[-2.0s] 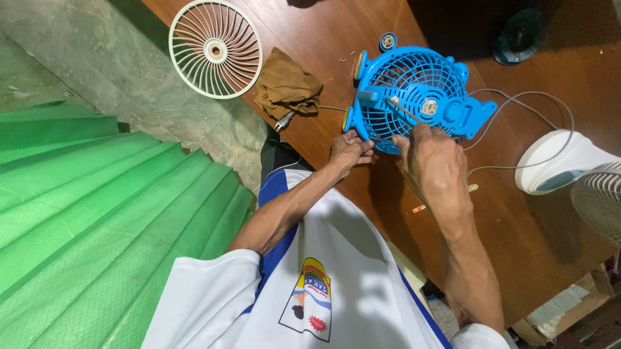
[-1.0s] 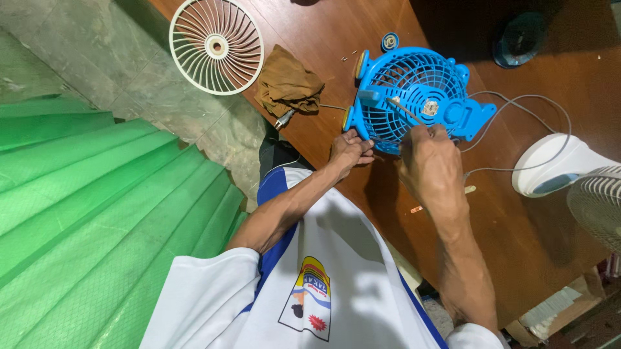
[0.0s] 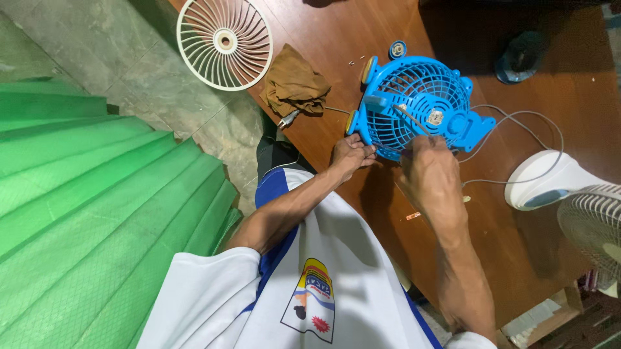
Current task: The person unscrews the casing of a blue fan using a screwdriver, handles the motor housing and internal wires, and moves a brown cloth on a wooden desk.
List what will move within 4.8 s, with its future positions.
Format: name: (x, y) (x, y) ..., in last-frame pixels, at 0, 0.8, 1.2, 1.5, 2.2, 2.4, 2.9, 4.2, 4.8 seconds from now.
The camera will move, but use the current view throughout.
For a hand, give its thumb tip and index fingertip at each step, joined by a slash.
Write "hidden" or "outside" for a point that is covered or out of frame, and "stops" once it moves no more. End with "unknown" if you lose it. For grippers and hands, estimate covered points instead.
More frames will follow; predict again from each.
screwdriver with dark purple handle: (408, 155) (412, 154) (418, 155) (410, 151) (414, 148) (418, 148) (416, 150) (425, 160) (417, 144)
left hand: (374, 147)/(373, 140) (377, 148)/(376, 144) (378, 148)/(371, 141) (379, 147)/(376, 140) (381, 146)/(378, 141) (379, 146)/(374, 143) (379, 146)/(373, 143) (349, 142)/(345, 132) (346, 137)/(345, 133)
right hand: (404, 165)/(413, 151) (405, 152)/(417, 148) (409, 152)/(418, 150) (409, 158)/(411, 145) (414, 152)/(415, 141) (411, 150)/(418, 144) (412, 148)/(414, 142) (428, 160)/(433, 154) (428, 148)/(428, 143)

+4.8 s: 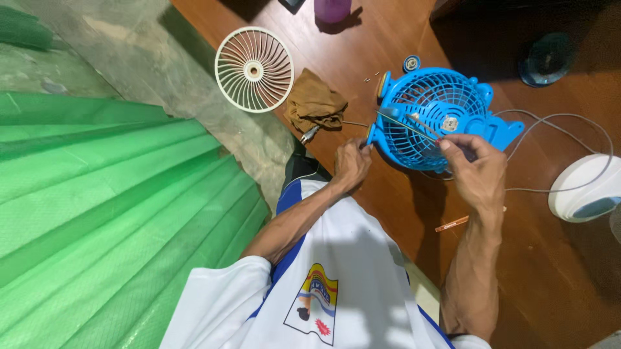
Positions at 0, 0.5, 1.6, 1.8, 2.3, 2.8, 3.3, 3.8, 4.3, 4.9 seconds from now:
screwdriver with dark purple handle: (434, 141) (423, 127) (404, 110) (403, 110) (404, 106) (403, 108) (409, 111) (396, 116) (398, 117) (404, 122)
blue plastic fan: (437, 118) (453, 107) stops
brown cloth: (315, 102) (315, 102) (332, 90) (335, 91) (342, 89) (338, 90) (325, 79) stops
small silver screw: (367, 80) (367, 80) (367, 80) (367, 80) (370, 74) (374, 69) (371, 117) (366, 122) hidden hidden
left hand: (368, 145)/(368, 142) (366, 132)/(366, 124) (370, 61)/(372, 56) (371, 60)/(374, 53) (380, 58)/(387, 54) (380, 59)/(375, 58) (385, 107)/(372, 116) (376, 115)/(370, 127) (376, 120)/(371, 132) (367, 118)/(373, 114)
right hand: (444, 143)/(446, 138) (442, 150)/(435, 139) (389, 122)/(386, 123) (385, 119)/(382, 121) (386, 116)/(383, 117) (383, 118)/(382, 119) (390, 113)/(391, 115) (384, 122)/(385, 120) (387, 127)/(386, 126) (391, 130)/(392, 130)

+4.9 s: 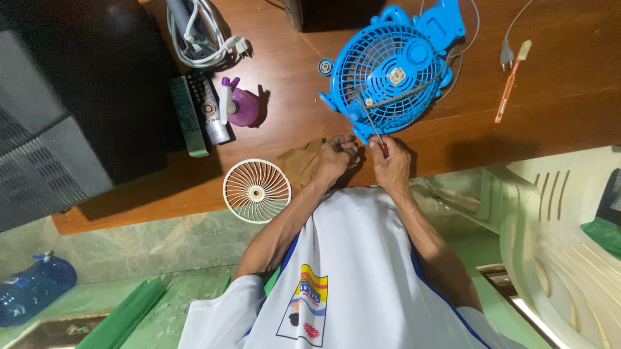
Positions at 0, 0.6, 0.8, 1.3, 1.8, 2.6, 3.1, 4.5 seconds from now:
screwdriver with dark purple handle: (375, 130) (370, 126) (369, 126) (371, 127) (408, 148) (394, 160) (359, 155) (359, 153)
blue plastic fan: (390, 76) (390, 76) (390, 76) (390, 76) (388, 80) (382, 88) (380, 86) (377, 85)
left hand: (353, 148)/(354, 139) (359, 151)/(354, 134) (360, 150)/(355, 135) (360, 151)/(355, 135) (366, 147)/(361, 134) (370, 150)/(356, 134) stops
right hand: (373, 145)/(375, 142) (368, 138)/(370, 135) (367, 138)/(370, 136) (368, 139)/(373, 138) (422, 161)/(422, 150) (402, 162)/(398, 157) (364, 156)/(356, 149) (356, 151)/(368, 145)

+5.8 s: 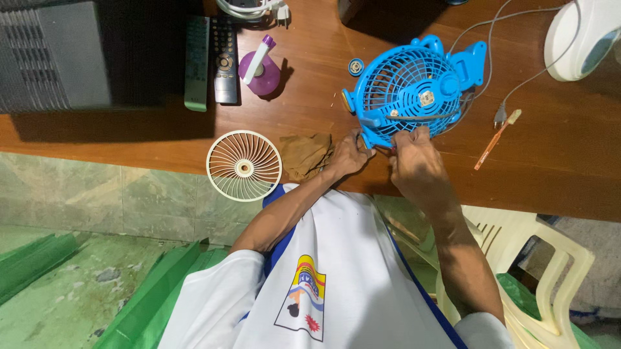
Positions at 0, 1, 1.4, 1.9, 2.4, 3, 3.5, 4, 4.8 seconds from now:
screwdriver with dark purple handle: (390, 151) (390, 153) (387, 153) (390, 156) (392, 154) (415, 144) (421, 89) (422, 89) (405, 99)
small silver screw: (335, 94) (335, 94) (335, 94) (335, 94) (335, 94) (335, 94) hidden hidden (372, 95)
left hand: (374, 150)/(361, 130) (374, 151)/(363, 132) (374, 151)/(361, 130) (374, 150)/(361, 129) (376, 150)/(362, 129) (363, 133)/(356, 123) (343, 89)/(341, 87) (345, 94)/(342, 89) (366, 96)/(365, 88)
right hand: (391, 150)/(397, 144) (396, 156)/(402, 150) (391, 148)/(404, 152) (397, 149)/(404, 149) (401, 148)/(403, 144) (414, 151)/(423, 136) (424, 76)/(428, 80) (426, 77)/(428, 82) (383, 89)/(384, 90)

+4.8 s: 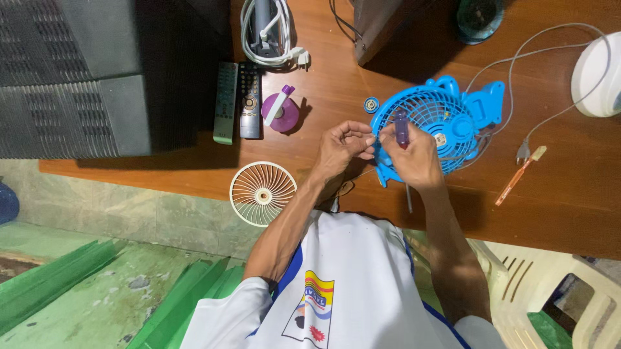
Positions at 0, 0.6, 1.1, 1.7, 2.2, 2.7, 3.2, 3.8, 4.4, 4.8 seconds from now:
screwdriver with dark purple handle: (404, 145) (387, 141) (381, 129) (351, 120) (347, 122) (346, 122) (348, 112) (405, 110) (394, 127) (393, 129)
blue plastic fan: (432, 131) (432, 131) (426, 128) (422, 128) (421, 129) (421, 129) (421, 129) (416, 131) (421, 135) (422, 135)
left hand: (370, 139)/(369, 131) (365, 149)/(362, 144) (355, 142)/(354, 131) (350, 151)/(347, 139) (355, 150)/(349, 140) (355, 151)/(348, 140) (355, 150)/(349, 141) (349, 144)/(344, 134) (366, 152)/(351, 124) (367, 150)/(354, 125)
right hand: (383, 136)/(384, 136) (373, 149)/(379, 147) (372, 140)/(380, 138) (364, 127)/(369, 120) (361, 127)/(366, 120) (360, 128)/(365, 120) (353, 122)/(362, 114) (399, 101)/(399, 100) (383, 125)/(393, 115) (380, 129)/(390, 119)

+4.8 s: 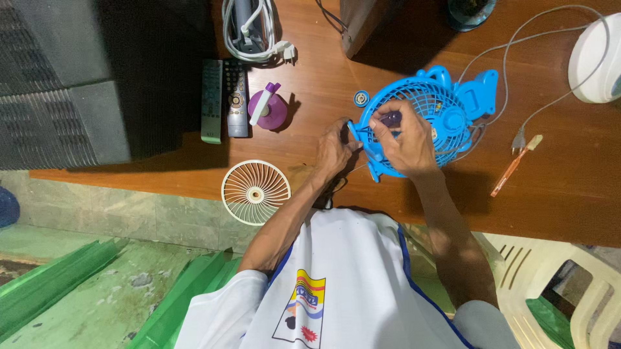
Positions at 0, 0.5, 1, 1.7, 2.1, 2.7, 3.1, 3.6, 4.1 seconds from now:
screwdriver with dark purple handle: (385, 121) (372, 135) hidden hidden hidden hidden hidden hidden hidden
left hand: (361, 143)/(347, 118) (361, 143)/(349, 121) (363, 139)/(354, 125) (363, 141)/(353, 124) (363, 140)/(353, 121) (363, 137)/(353, 124) (365, 138)/(357, 123) (366, 140)/(357, 126) (367, 137)/(360, 128)
right hand: (372, 122)/(382, 111) (374, 143)/(371, 128) (376, 137)/(376, 125) (372, 134)/(379, 114) (374, 133)/(380, 112) (372, 121)/(386, 116) (375, 122)/(385, 117) (372, 125)/(386, 117) (372, 123)/(389, 104)

